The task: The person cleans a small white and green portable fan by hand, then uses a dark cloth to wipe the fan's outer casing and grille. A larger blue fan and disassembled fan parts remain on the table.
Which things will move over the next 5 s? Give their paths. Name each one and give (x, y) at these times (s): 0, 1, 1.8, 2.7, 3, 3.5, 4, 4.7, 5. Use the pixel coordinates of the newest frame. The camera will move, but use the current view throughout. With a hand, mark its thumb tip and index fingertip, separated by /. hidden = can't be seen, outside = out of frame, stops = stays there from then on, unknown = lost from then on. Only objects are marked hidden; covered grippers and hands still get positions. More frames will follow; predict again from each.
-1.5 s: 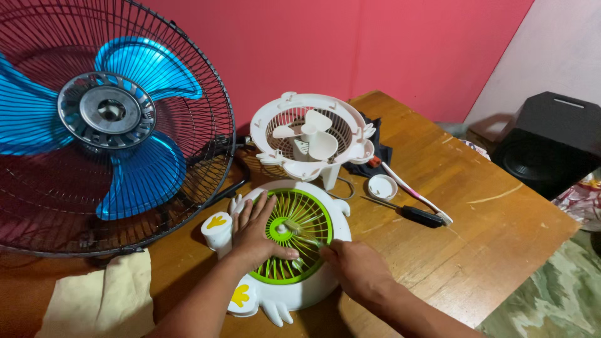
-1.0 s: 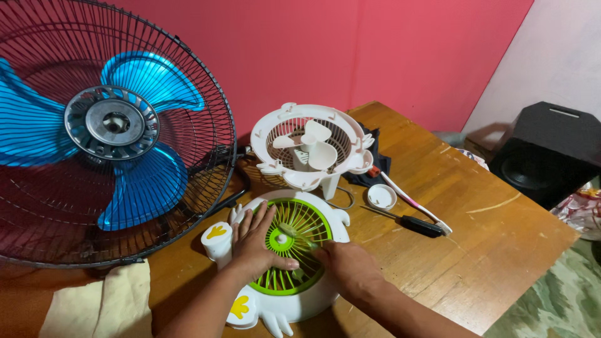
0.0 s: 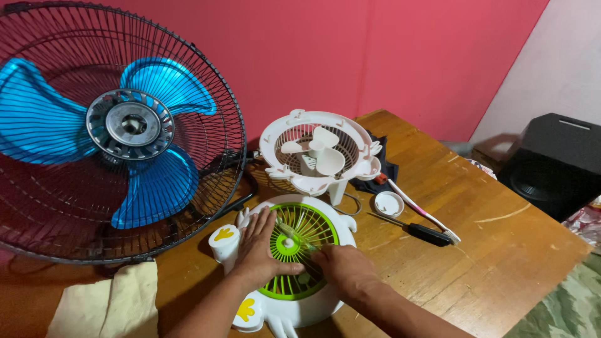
light green toothbrush: (304, 243) (322, 255) (346, 237) (344, 228) (345, 226) (334, 246) (336, 238) (343, 240) (326, 240)
left hand: (303, 271)/(272, 207) (304, 269)/(264, 211) (301, 268)/(268, 209) (277, 259)/(289, 227) (272, 256)/(291, 232) (293, 258)/(292, 242) (290, 260)/(289, 247) (277, 257)/(284, 247) (282, 256)/(287, 248)
right hand: (316, 255)/(326, 261) (333, 264)/(345, 270) (354, 246)/(365, 261) (351, 236)/(361, 249) (348, 238)/(363, 252) (344, 247)/(354, 260) (345, 240)/(357, 251) (348, 244)/(358, 252) (336, 242)/(347, 252)

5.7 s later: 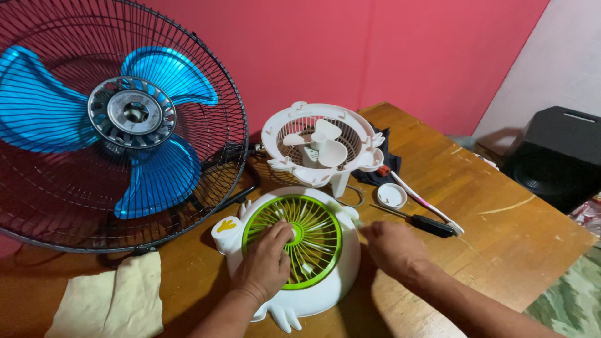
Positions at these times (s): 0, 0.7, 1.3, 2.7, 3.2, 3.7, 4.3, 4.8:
light green toothbrush: (356, 222) (336, 221) (350, 216) (352, 233) (337, 228) (350, 241) (340, 226) (346, 233)
left hand: (282, 253)/(291, 233) (288, 248)/(291, 237) (300, 259)/(305, 230) (323, 255)/(311, 224) (310, 268)/(309, 235) (328, 259)/(299, 212) (325, 258)/(302, 209) (314, 267)/(307, 215)
right hand: (357, 233)/(366, 248) (343, 224)/(354, 235) (358, 225)/(367, 241) (359, 242)/(364, 253) (345, 237)/(345, 244) (355, 248)/(362, 269) (347, 241)/(354, 251) (352, 239)/(360, 257)

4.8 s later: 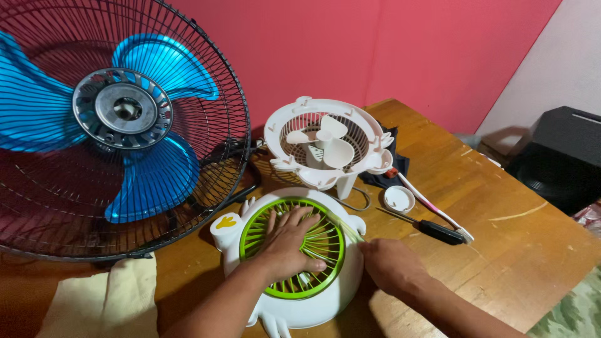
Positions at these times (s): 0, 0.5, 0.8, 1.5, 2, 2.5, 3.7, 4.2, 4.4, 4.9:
light green toothbrush: (355, 236) (360, 243) (334, 224) (311, 213) (298, 223) (306, 218) (340, 236) (359, 235) (355, 246) (345, 247)
left hand: (321, 269)/(315, 214) (303, 270)/(283, 207) (301, 278)/(291, 213) (293, 272)/(298, 226) (289, 270)/(298, 225) (293, 271)/(298, 229) (290, 269)/(296, 234) (288, 266)/(293, 232) stops
right hand: (361, 242)/(368, 260) (367, 248)/(380, 268) (340, 230)/(339, 236) (318, 225)/(325, 232) (304, 235)/(311, 238) (315, 222)/(322, 229) (345, 240)/(354, 257) (363, 255)/(371, 269) (369, 254)/(379, 264) (361, 254)/(370, 264)

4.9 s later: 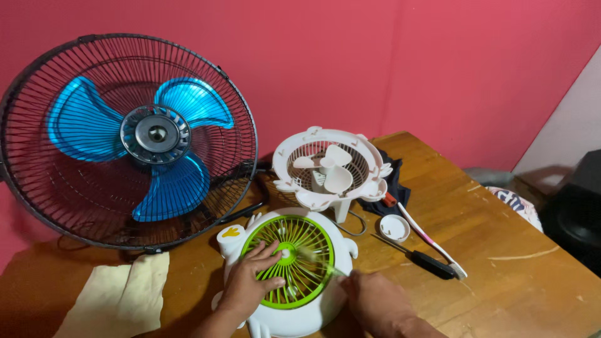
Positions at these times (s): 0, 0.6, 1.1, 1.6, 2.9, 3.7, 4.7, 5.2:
light green toothbrush: (332, 269) (354, 270) (344, 275) (355, 277) (381, 268) (353, 278) (343, 263) (328, 270)
left hand: (282, 284)/(283, 251) (294, 284)/(281, 255) (289, 282)/(278, 250) (296, 284)/(283, 254) (298, 287)/(283, 261) (295, 290)/(286, 259) (284, 288)/(284, 263) (276, 288)/(285, 261)
right hand: (345, 277)/(356, 288) (360, 280)/(372, 298) (357, 291)/(370, 307) (362, 289)/(372, 306) (379, 283)/(387, 293) (361, 286)/(369, 297) (345, 276)/(352, 284) (338, 276)/(346, 285)

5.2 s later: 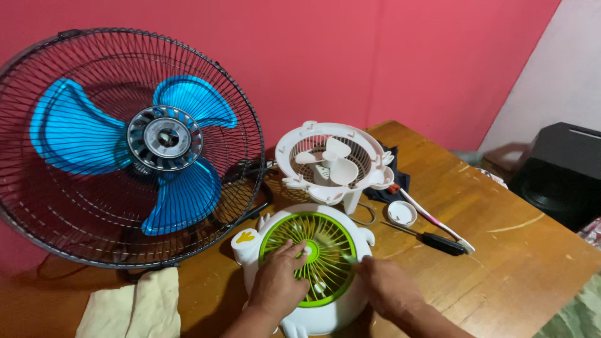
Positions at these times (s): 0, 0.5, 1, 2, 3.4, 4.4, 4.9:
light green toothbrush: (350, 259) (354, 243) (357, 241) (350, 232) (327, 243) (333, 246) (337, 248)
left hand: (302, 282)/(306, 255) (291, 272)/(306, 253) (313, 283)/(302, 255) (295, 286)/(302, 256) (303, 296)/(300, 247) (319, 295)/(296, 232) (312, 294)/(295, 232)
right hand: (362, 264)/(369, 271) (357, 251)/(363, 260) (366, 248)/(371, 259) (354, 244)/(356, 248) (344, 245)/(341, 248) (344, 254)/(341, 258) (351, 259)/(347, 261)

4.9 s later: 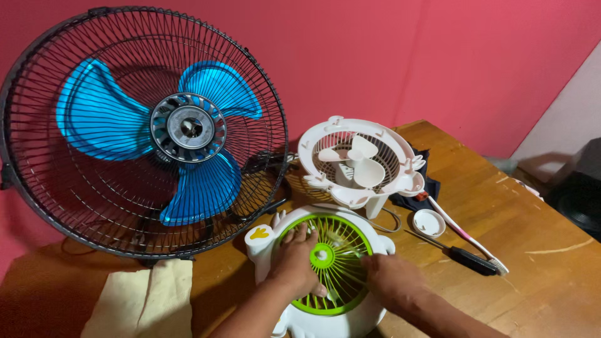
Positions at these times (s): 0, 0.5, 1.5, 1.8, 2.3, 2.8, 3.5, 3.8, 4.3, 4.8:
light green toothbrush: (355, 251) (357, 246) (366, 249) (351, 261) (359, 265) (362, 245) (361, 263) (349, 267) (363, 250) (353, 271)
left hand: (325, 296)/(312, 230) (325, 295)/(313, 230) (333, 293)/(307, 231) (335, 287)/(303, 230) (340, 289)/(302, 233) (345, 282)/(292, 228) (342, 271)/(301, 229) (342, 264)/(304, 236) (341, 261)/(313, 225) (345, 272)/(293, 231)
right hand: (369, 265)/(364, 265) (366, 258)/(366, 262) (372, 260)/(376, 269) (363, 270)/(366, 279) (375, 277)/(374, 276) (371, 259)/(366, 257) (372, 274)/(368, 274) (363, 270)/(365, 276) (370, 270)/(363, 271) (363, 283)/(368, 289)

